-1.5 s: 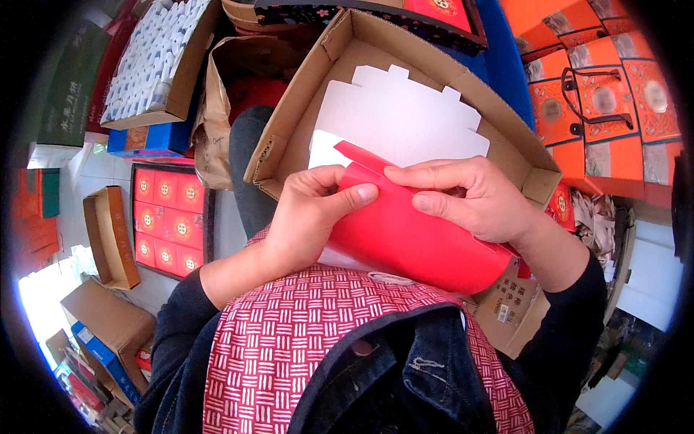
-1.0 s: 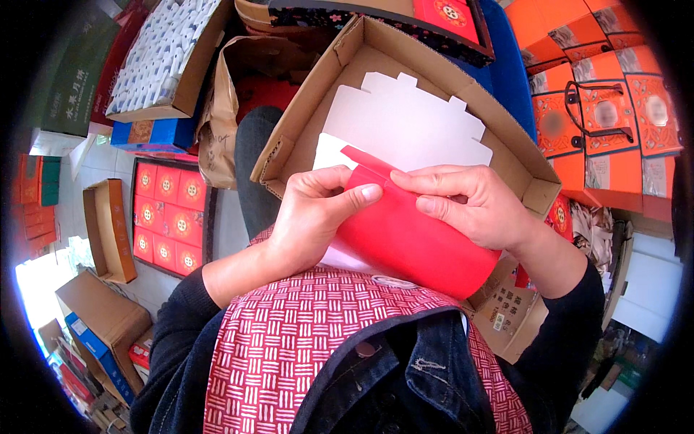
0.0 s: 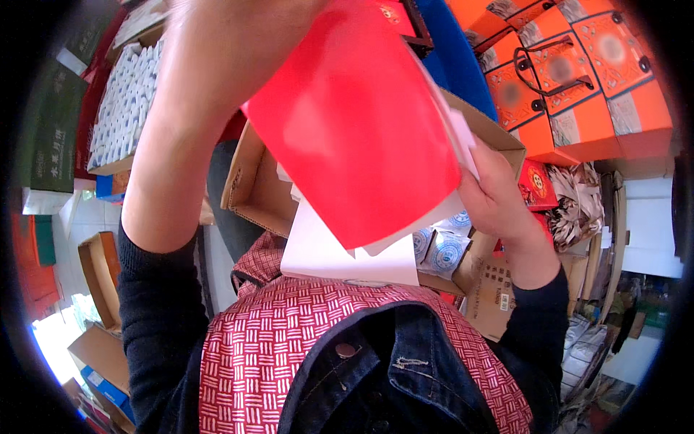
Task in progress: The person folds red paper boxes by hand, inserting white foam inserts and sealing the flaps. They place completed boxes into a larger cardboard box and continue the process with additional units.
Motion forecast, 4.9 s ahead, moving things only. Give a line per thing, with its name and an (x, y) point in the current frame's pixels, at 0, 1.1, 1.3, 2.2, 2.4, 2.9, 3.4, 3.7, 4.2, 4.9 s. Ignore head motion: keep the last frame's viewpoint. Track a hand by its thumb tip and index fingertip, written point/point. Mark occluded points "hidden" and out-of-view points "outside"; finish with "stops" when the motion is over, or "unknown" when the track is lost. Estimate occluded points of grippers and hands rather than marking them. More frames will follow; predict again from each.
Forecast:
red paper box: (352, 125) (271, 147) (269, 147) (264, 148) (263, 146) (258, 141) (253, 141) (258, 139) (255, 142) (264, 141)
left hand: outside (307, 188)/(308, 172) (305, 188)/(307, 172) (306, 190)/(297, 170) (305, 189)/(298, 169) (299, 186)/(293, 166) (301, 187)/(292, 167) (299, 186)/(294, 167) (300, 188)/(301, 172) (307, 190)/(308, 171)
right hand: (454, 167)/(432, 115) (328, 162)/(321, 142) (331, 160)/(320, 143) (329, 157)/(314, 147) (327, 158)/(310, 147) (322, 180)/(315, 151) (322, 185)/(314, 156) (324, 191)/(313, 159) (323, 193)/(318, 158) (319, 191)/(318, 156)

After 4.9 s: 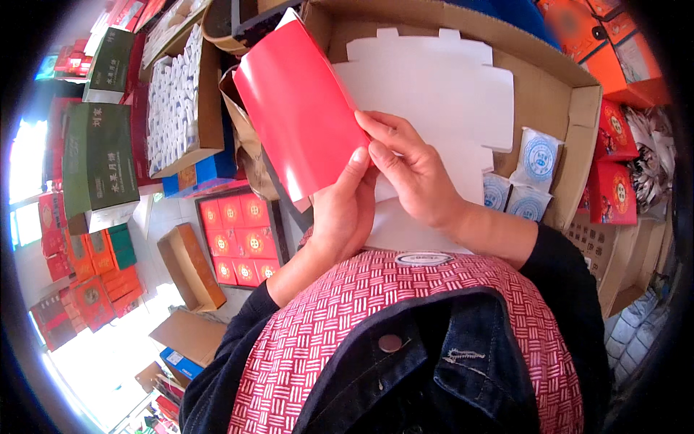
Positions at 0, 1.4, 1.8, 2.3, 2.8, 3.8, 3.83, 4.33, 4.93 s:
red paper box: (300, 109) (409, 92) (417, 113) (431, 124) (433, 125) (434, 126) (432, 125) (416, 127) (410, 134)
left hand: (360, 150)/(360, 130) (359, 21)/(365, 8) (366, 43)/(376, 32) (385, 48)/(386, 41) (389, 53)/(368, 22) (378, 52)/(383, 40) (378, 51)/(383, 40) (358, 43)/(363, 49) (397, 67)/(389, 58)
right hand: (369, 150)/(363, 112) (459, 34)/(438, 18) (463, 49)/(452, 39) (430, 30)/(407, 29) (426, 35)/(405, 26) (479, 33)/(459, 35) (479, 37)/(461, 37) (471, 52)/(454, 33) (462, 49)/(459, 53)

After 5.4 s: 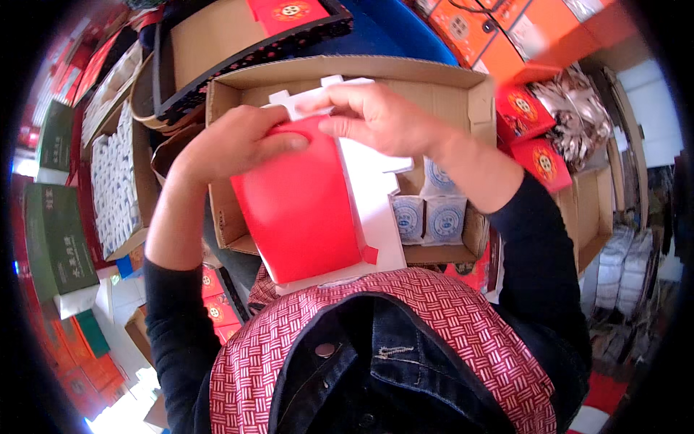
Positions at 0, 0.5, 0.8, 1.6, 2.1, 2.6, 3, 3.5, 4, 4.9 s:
red paper box: (298, 201) (311, 139) (309, 134) (338, 98) (315, 159) (311, 166) (307, 167) (307, 173) stops
white and blue sealed packet: (439, 177) (438, 186) (478, 74) hidden hidden hidden hidden hidden hidden hidden
left hand: (300, 142)/(286, 133) (233, 147)/(262, 152) (234, 152)/(262, 154) (248, 179)/(264, 152) (275, 143)/(254, 108) (258, 127)/(265, 114) (249, 121)/(266, 117) (254, 122)/(269, 121) (269, 129)/(230, 105) (269, 131)/(263, 119)
right hand: (323, 128)/(307, 112) (450, 200)/(439, 172) (480, 57)/(483, 44) (360, 110)/(382, 70) (353, 133)/(357, 85) (340, 102)/(328, 93) (333, 104)/(337, 94) (291, 89)/(285, 99) (299, 101)/(273, 88) (349, 65)/(339, 65)

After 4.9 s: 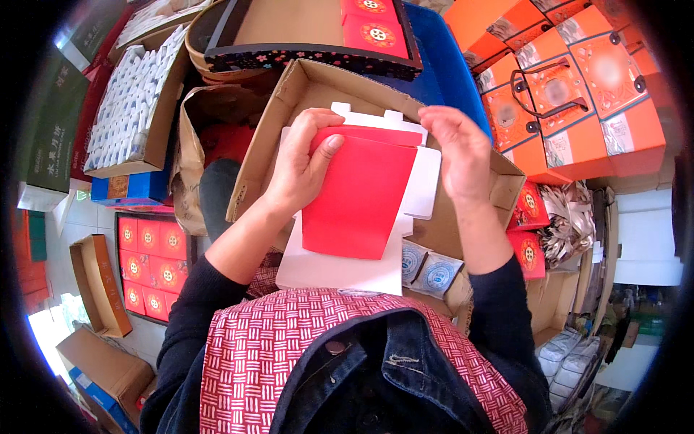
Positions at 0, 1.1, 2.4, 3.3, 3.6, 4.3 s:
red paper box: (356, 192) (350, 193) (351, 182) (297, 14) (319, 28) hidden
red paper box: (345, 270) (345, 270) (345, 270) (345, 270) (345, 270) (354, 217)
left hand: (339, 137)/(338, 123) (357, 161)/(332, 100) (311, 100)/(333, 109) (284, 6)/(264, 12) (312, 31)/(286, 40) (286, 294)/(298, 263)
right hand: (438, 119)/(427, 113) (387, 149)/(390, 143) (384, 143)/(379, 113) (431, 135)/(429, 117) (436, 134)/(428, 121) (395, 301)/(389, 266)

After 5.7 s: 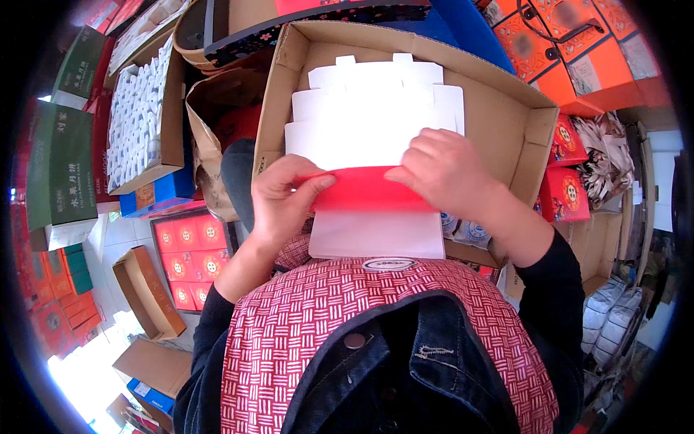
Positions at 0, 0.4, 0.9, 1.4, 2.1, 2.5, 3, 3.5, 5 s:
red paper box: (374, 179) (374, 182) (382, 174) (386, 191) (385, 189) (383, 191) (383, 188) (374, 189) (373, 194)
left hand: (328, 180)/(321, 179) (333, 204)/(336, 189) (345, 159)/(345, 153) (358, 182)/(359, 170) (353, 188)/(353, 174) (349, 182)/(350, 170) (348, 176)/(350, 165) (327, 162)/(339, 159) (322, 156)/(335, 157)
right hand: (393, 182)/(418, 172) (426, 116)/(417, 115) (393, 122)/(399, 111) (339, 153)/(334, 150) (348, 143)/(328, 135) (347, 144)/(331, 136) (363, 148)/(346, 140) (375, 162)/(341, 145) (376, 167)/(336, 152)

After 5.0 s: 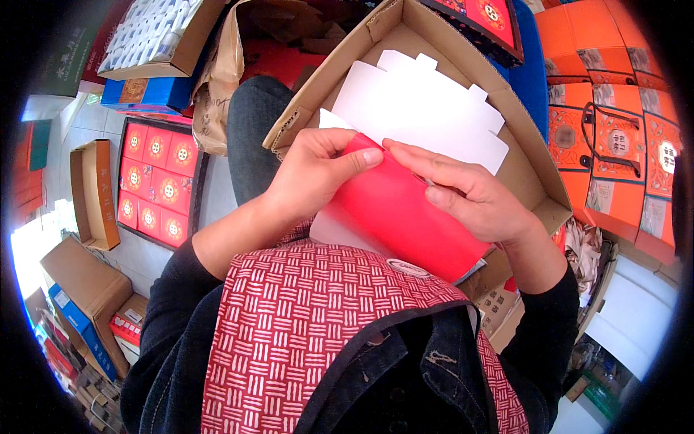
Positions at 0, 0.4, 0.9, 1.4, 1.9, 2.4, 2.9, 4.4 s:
red paper box: (407, 214) (404, 216) (435, 152) (373, 97) (339, 116) (338, 113) (334, 110) (341, 113)
left hand: (376, 151)/(384, 156) (378, 157)/(381, 164) (439, 57)/(422, 53) (376, 188)/(382, 180) (365, 170)/(361, 142) (363, 169)/(359, 144) (375, 181)/(369, 152) (373, 179)/(376, 154)
right hand: (427, 193)/(395, 156) (423, 204)/(390, 162) (497, 213)/(502, 155) (402, 164)/(434, 111) (398, 150)/(384, 121) (405, 144)/(384, 122) (403, 144)/(375, 125) (397, 181)/(394, 145)

